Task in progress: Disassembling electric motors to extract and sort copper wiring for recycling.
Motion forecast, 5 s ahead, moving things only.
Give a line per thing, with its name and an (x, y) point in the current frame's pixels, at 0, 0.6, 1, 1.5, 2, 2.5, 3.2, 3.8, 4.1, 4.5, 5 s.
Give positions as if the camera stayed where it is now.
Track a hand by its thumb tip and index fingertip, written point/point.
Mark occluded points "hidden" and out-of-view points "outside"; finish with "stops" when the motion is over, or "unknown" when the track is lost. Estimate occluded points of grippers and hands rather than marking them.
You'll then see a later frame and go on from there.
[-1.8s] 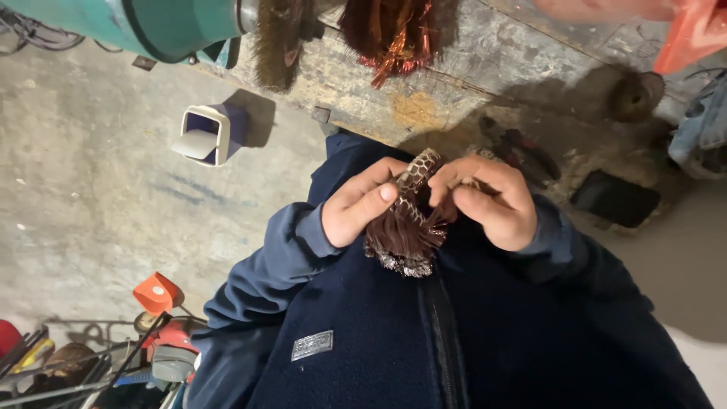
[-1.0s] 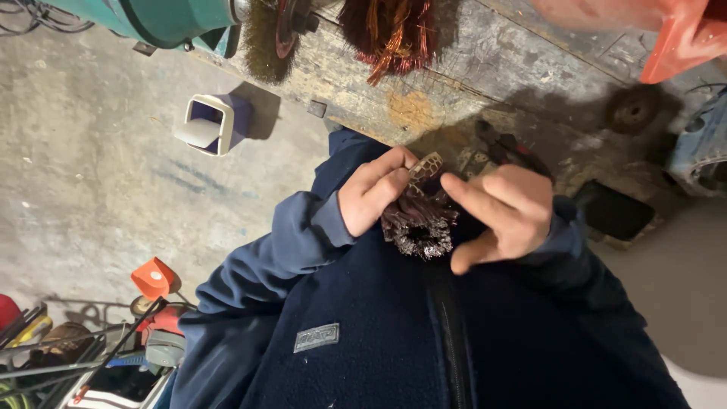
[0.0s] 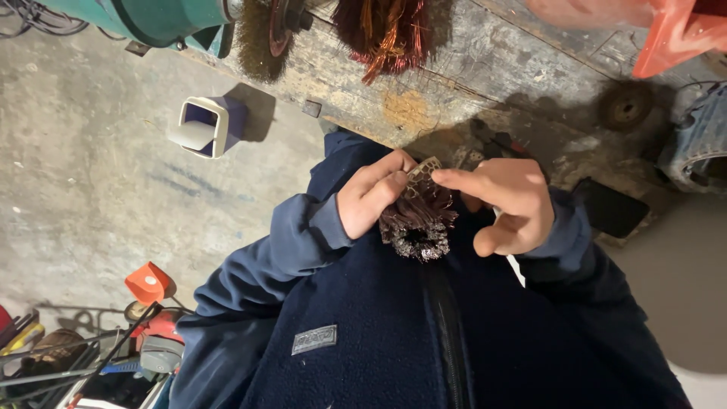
dark red cut winding bundle: (418, 226) (419, 225) (415, 227) (412, 237) (410, 228) (411, 213) (409, 229) (413, 238) (408, 242) (406, 241) (402, 229)
left hand: (403, 178)/(416, 183) (403, 178)/(412, 184) (400, 179)/(411, 186) (398, 185)/(411, 191) (394, 178)/(415, 181) (391, 170)/(413, 172) (391, 183)/(415, 183) (397, 189)/(418, 191) (396, 193)/(421, 191) (395, 192)/(422, 188) (391, 178)/(414, 183)
right hand: (482, 256)/(443, 179) (497, 262)/(447, 189) (493, 246)/(454, 181) (458, 254)/(443, 200) (462, 260)/(443, 200) (438, 252)/(446, 198) (464, 259)/(449, 191) (459, 229)/(452, 201) (447, 247)/(432, 233) (445, 250)/(421, 236) (441, 216)/(417, 202)

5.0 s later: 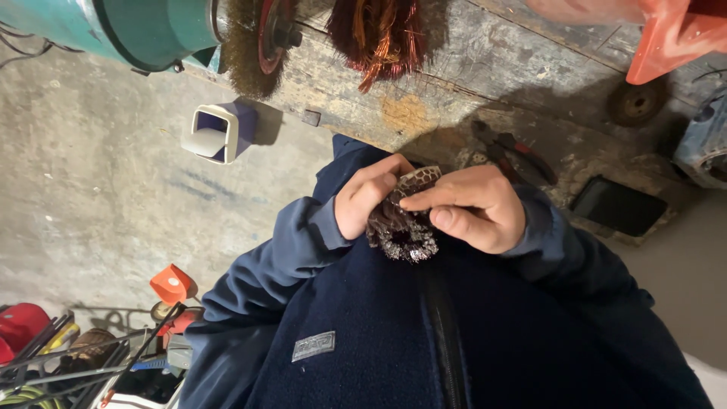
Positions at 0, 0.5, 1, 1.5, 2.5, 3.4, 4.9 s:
string-laced winding end ring: (418, 180) (416, 178) (416, 179) (414, 179) (390, 138) (397, 175) (410, 169)
dark red cut winding bundle: (402, 232) (402, 228) (402, 227) (400, 227) (406, 195) (500, 223) (513, 209)
left hand: (388, 182)/(412, 187) (387, 179)/(409, 186) (388, 178)/(409, 186) (387, 178)/(409, 188) (376, 157)/(396, 150) (356, 193)/(387, 162) (395, 199)/(403, 172)
right hand: (436, 216)/(412, 203) (434, 207)/(413, 197) (435, 208)/(414, 197) (434, 208)/(412, 198) (399, 245)/(418, 137) (541, 210)/(488, 174) (546, 210)/(516, 163)

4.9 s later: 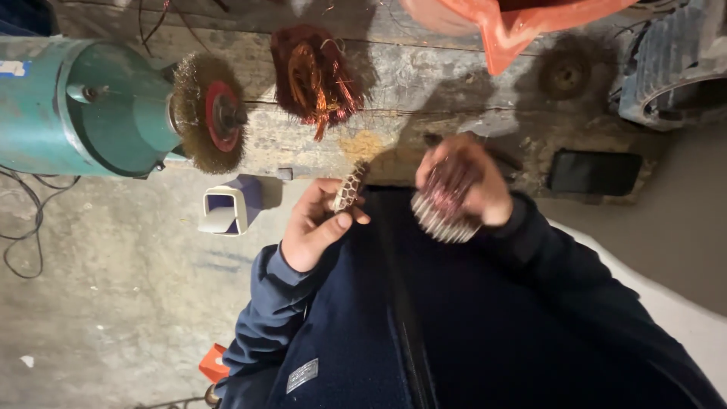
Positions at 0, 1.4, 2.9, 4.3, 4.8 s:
string-laced winding end ring: (351, 187) (330, 263) (370, 232) (353, 227) (337, 220)
dark red cut winding bundle: (450, 199) (414, 208) (363, 226) (347, 221) (331, 215)
red and orange copper wire bundle: (315, 77) (315, 77) (369, 113) (348, 105) (361, 105)
left hand: (344, 219)/(346, 192) (288, 261)/(324, 195) (325, 221)/(366, 201) (312, 219)/(345, 196) (292, 215)/(331, 190)
right hand: (476, 191)/(440, 156) (429, 205)/(391, 176) (367, 99)/(377, 78) (339, 105)/(362, 60) (386, 91)/(382, 54)

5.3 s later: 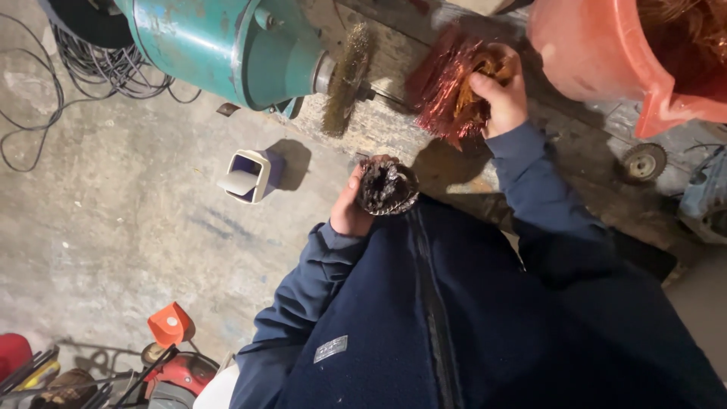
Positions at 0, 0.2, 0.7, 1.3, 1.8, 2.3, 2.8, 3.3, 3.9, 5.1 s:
string-laced winding end ring: (389, 191) (383, 186) (378, 184) (369, 178) (367, 176) (354, 198) (323, 233) (318, 191) hidden hidden
dark red cut winding bundle: (384, 183) (378, 177) (376, 177) (463, 139) (445, 139) (397, 179) (347, 213) (330, 177) (443, 195) hidden
red and orange copper wire bundle: (458, 86) (454, 88) (383, 90) stops
left hand: (350, 177)/(391, 158) (339, 180)/(382, 153) (337, 178)/(372, 149) (356, 176)/(362, 155) (358, 182)/(359, 158) (352, 209)/(338, 176) (317, 213)/(327, 201) (309, 177)/(316, 170) (442, 180)/(453, 179) (533, 262)/(539, 247)
right hand: (478, 79)/(489, 46) (467, 80)/(490, 44) (409, 206)/(409, 136) (508, 134)/(468, 94) (489, 129)/(433, 116) (401, 183)/(379, 152) (350, 230)/(342, 193) (340, 230)/(341, 206) (437, 228)/(472, 171) unknown

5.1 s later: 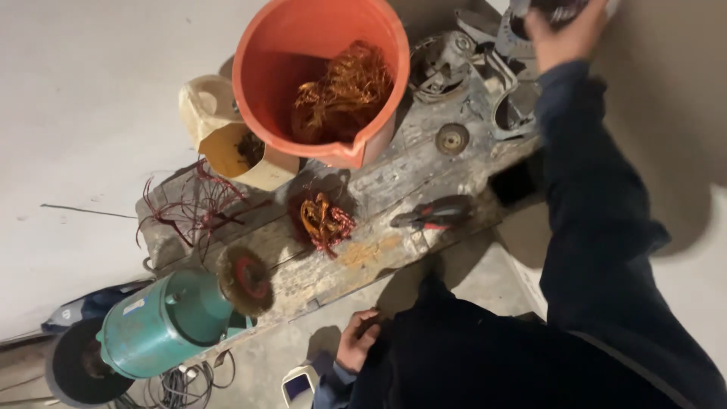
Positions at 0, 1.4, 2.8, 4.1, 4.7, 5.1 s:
large orange bucket: (321, 75) (321, 75) (281, 18) (304, 48) (302, 45) (296, 52)
tangle of bright copper wire: (344, 91) (344, 91) (344, 91) (334, 35) outside outside
dark tangled wire clump: hidden hidden hidden (293, 3) (306, 15) (296, 10)
left hand: (377, 329)/(377, 315) (415, 217)/(423, 198) (249, 141)/(247, 119) (343, 89)/(327, 43) (311, 42)/(305, 6) (296, 34)/(295, 20)

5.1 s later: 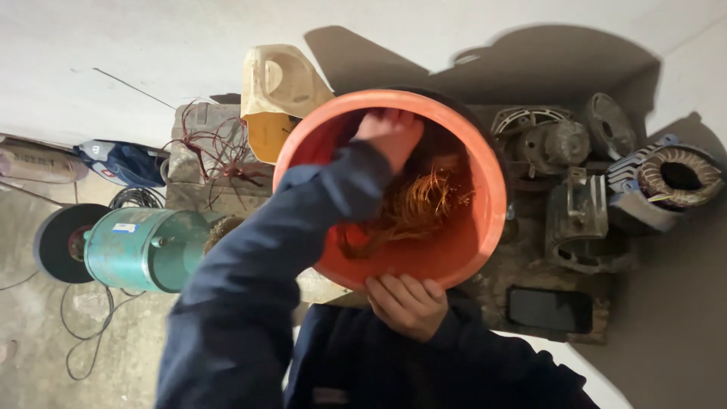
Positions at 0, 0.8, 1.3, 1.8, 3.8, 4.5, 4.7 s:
large orange bucket: (390, 193) (433, 184) (405, 179) (395, 169) (394, 160) (384, 153) (396, 156)
tangle of bright copper wire: (418, 202) (418, 202) (418, 202) (414, 175) (402, 199) (371, 137) (389, 138)
dark tangled wire clump: (411, 127) (390, 228) (407, 121) hidden hidden hidden hidden
left hand: (405, 143)/(410, 126) (366, 236)/(374, 242) (417, 150)/(427, 123) (376, 149)/(414, 122) (390, 133)/(400, 126) (388, 194)/(412, 186) (394, 157)/(410, 141)
right hand: (372, 292)/(371, 277) (396, 288)/(397, 271) (377, 287)/(381, 276) (379, 287)/(379, 277) (363, 288)/(366, 271) (356, 294)/(360, 278) (357, 301)/(362, 278)

